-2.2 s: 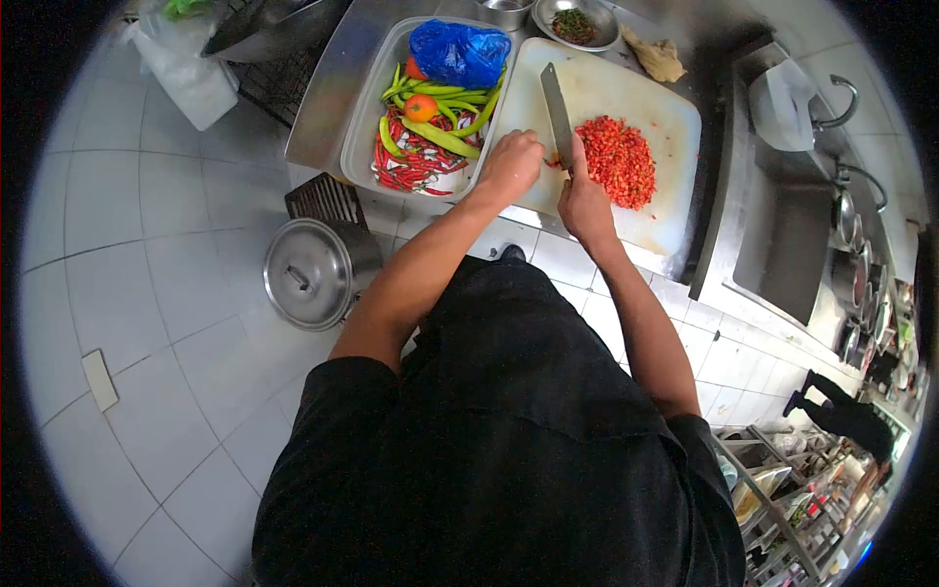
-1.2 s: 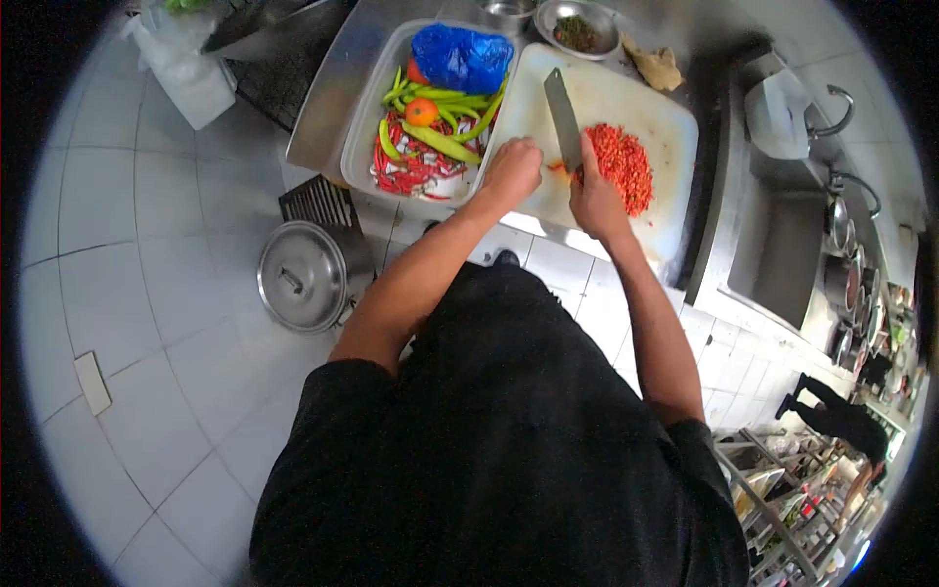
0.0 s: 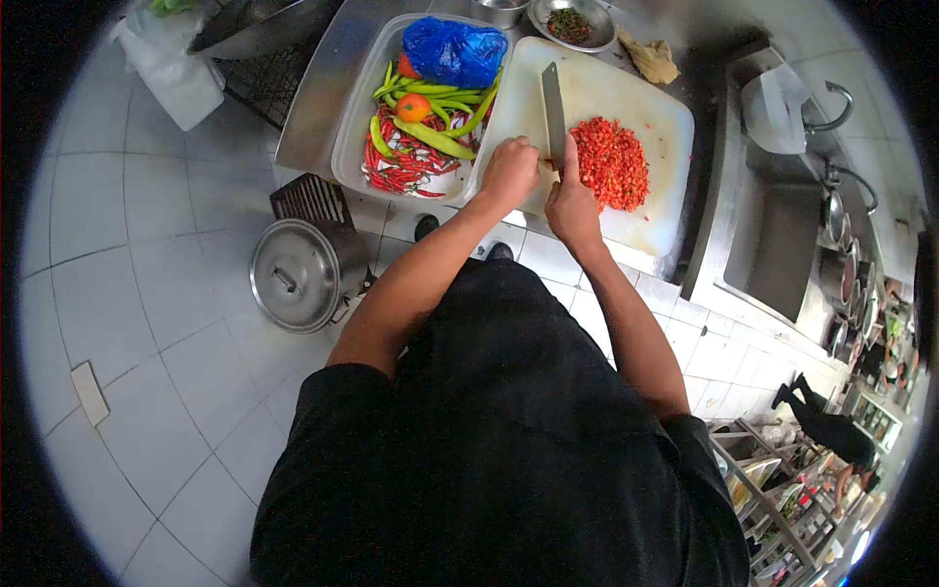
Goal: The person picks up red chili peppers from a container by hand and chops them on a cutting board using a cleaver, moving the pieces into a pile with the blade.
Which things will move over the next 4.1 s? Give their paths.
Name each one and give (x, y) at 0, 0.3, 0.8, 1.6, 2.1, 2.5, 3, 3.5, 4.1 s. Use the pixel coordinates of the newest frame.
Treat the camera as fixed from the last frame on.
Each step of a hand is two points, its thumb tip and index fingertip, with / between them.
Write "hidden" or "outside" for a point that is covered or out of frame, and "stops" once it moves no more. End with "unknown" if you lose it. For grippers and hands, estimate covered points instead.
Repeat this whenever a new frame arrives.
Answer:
steel cleaver: (555, 114) (554, 115) (553, 112) (558, 115) (555, 114) (556, 114) (546, 125) (579, 131) (566, 123)
left hand: (530, 165)/(530, 163) (530, 168)/(531, 168) (532, 158)/(530, 160) (594, 3)/outside (390, 144)/(386, 139) (383, 155)/(379, 154) (381, 152)/(378, 150) (528, 179)/(525, 176) (525, 175)/(521, 180)
right hand: (561, 186)/(578, 136) (561, 188)/(579, 136) (556, 184)/(575, 135) (560, 186)/(579, 136) (559, 184)/(577, 135) (559, 182)/(577, 134) (547, 195)/(570, 149) (579, 197)/(600, 157) (571, 190)/(588, 144)

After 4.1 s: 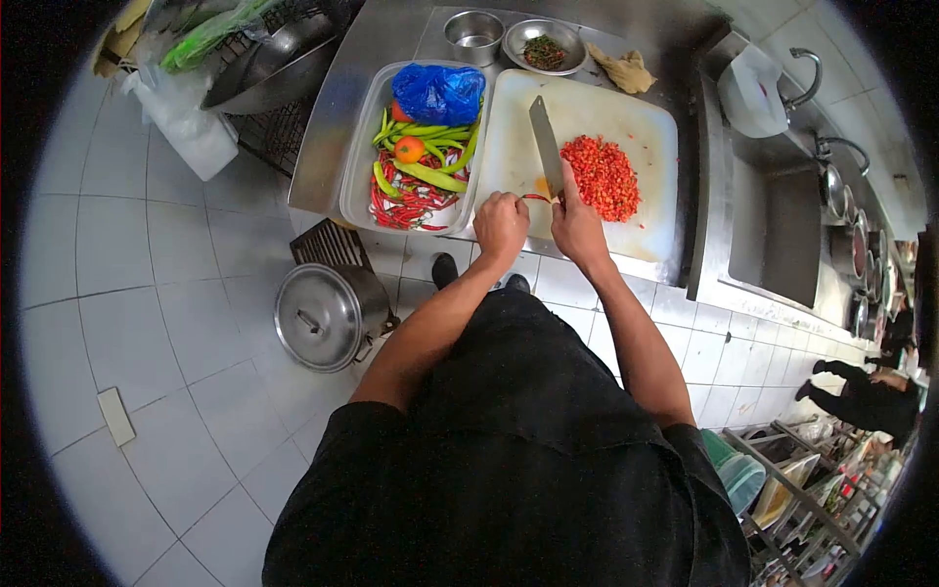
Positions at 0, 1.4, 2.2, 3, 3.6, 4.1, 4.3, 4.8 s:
left hand: (517, 200)/(514, 205) (522, 201)/(517, 207) (527, 195)/(522, 200) (531, 193)/(525, 197) stops

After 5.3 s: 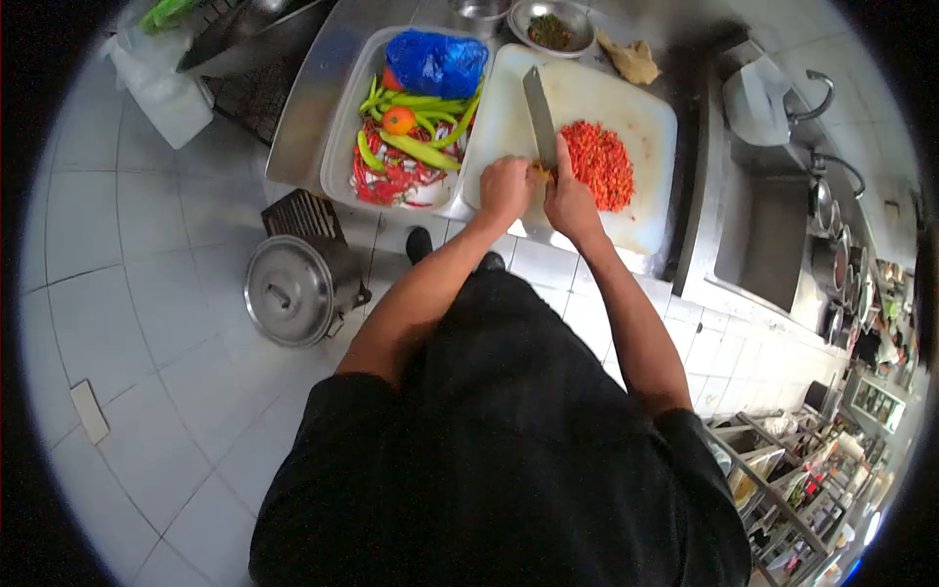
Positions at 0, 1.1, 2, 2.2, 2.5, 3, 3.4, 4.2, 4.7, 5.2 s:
steel cleaver: (540, 117) (549, 148) (538, 117) (539, 118) (541, 120) (542, 120) (542, 121) (552, 133) (536, 138) (550, 138)
red chili pepper: (537, 166) (546, 69) hidden hidden hidden hidden hidden hidden hidden hidden
short curved light green pepper: (367, 151) (367, 151) hidden hidden hidden (382, 184) (365, 180) stops
left hand: (530, 171)/(525, 175) (555, 85)/(554, 87) (377, 152)/(371, 148) (380, 154)/(374, 150) (382, 141)/(377, 138) (384, 160)/(367, 154) (374, 155)/(361, 149) (520, 184)/(514, 177) (494, 195)/(494, 188) (514, 171)/(513, 165)
right hand: (553, 183)/(567, 132) (554, 194)/(569, 144) (548, 195)/(557, 141) (548, 196)/(558, 141) (551, 196)/(561, 143) (551, 195)/(562, 143) (552, 196)/(563, 142) (555, 203)/(573, 156) (546, 210)/(562, 164) unknown

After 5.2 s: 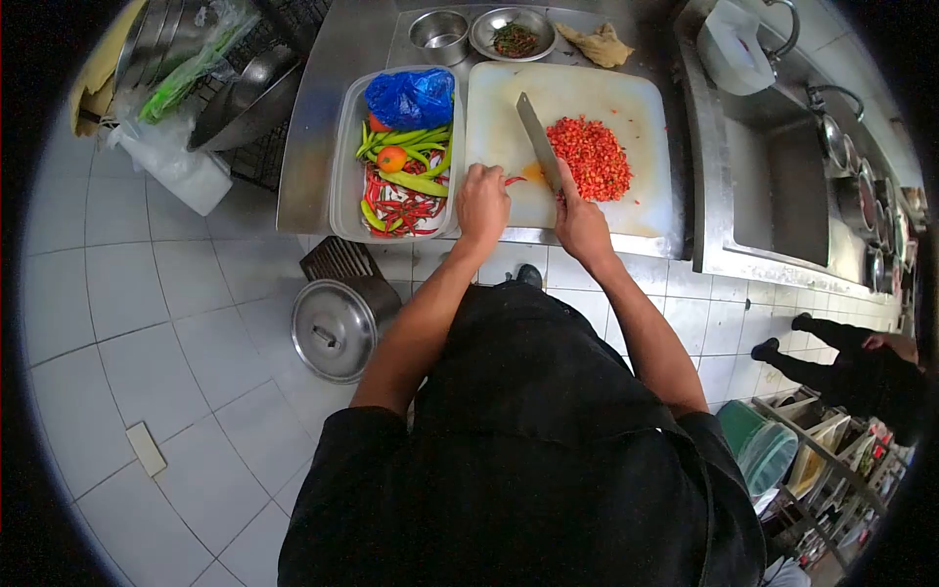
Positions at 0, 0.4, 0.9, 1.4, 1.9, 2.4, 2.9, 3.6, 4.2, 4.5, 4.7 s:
steel cleaver: (527, 143) (538, 141) (537, 141) (530, 142) (543, 146) (542, 137) (545, 131) (539, 134) (528, 134) (520, 131) (523, 128)
left hand: (503, 182)/(501, 176) (511, 181)/(509, 179) (450, 144)/(444, 135) (335, 298)/(324, 283) (506, 178)/(501, 176) (496, 168)/(493, 171) (495, 179)/(490, 179) (500, 181)/(498, 180) (510, 187)/(508, 190) stops

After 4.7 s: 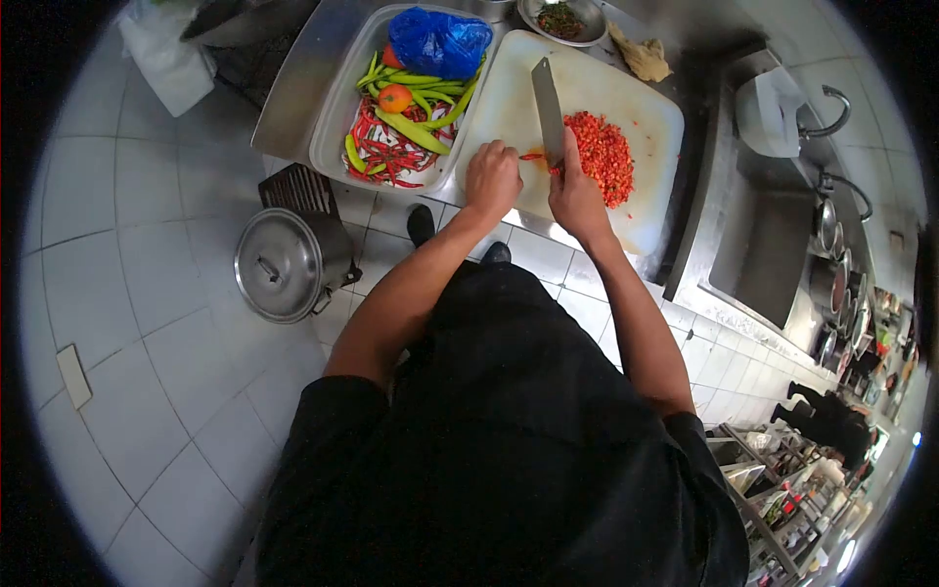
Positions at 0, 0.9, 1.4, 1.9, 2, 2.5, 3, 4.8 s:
left hand: (510, 170)/(511, 164) (512, 162)/(512, 160) (515, 160)/(515, 157) (515, 164)/(515, 160) (515, 163)/(516, 159) (516, 162)/(517, 158) (516, 161)/(517, 158) outside

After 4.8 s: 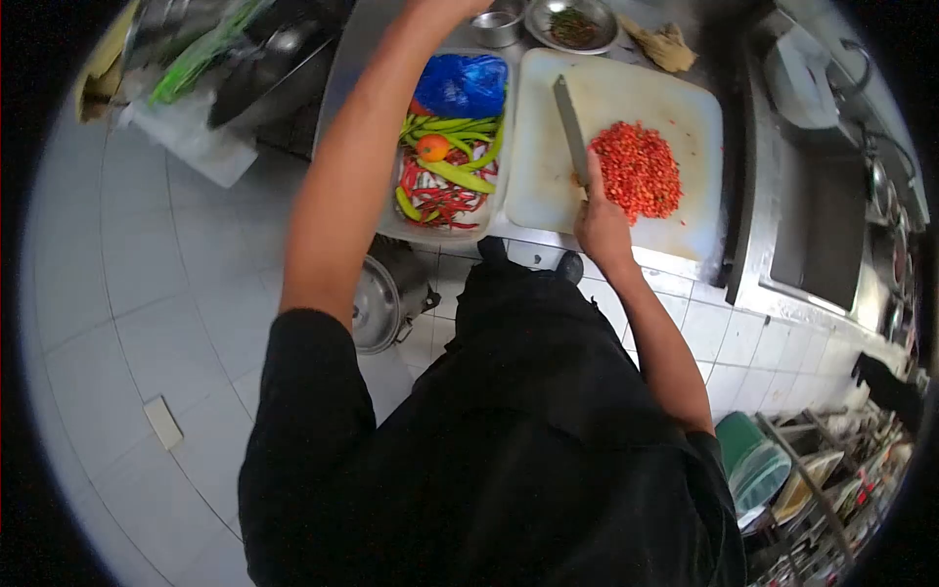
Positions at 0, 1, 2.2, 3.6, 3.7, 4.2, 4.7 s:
steel cleaver: (572, 129) (562, 160) (594, 156) (577, 133) stops
left hand: outside (424, 191)/(427, 185) (550, 206)/(550, 193) (554, 187)/(554, 185) stops
right hand: (587, 207)/(596, 153) (584, 237)/(590, 185) (611, 229)/(622, 181) (610, 200)/(608, 141) (611, 205)/(608, 144) (605, 205)/(606, 148) (596, 207)/(601, 152)

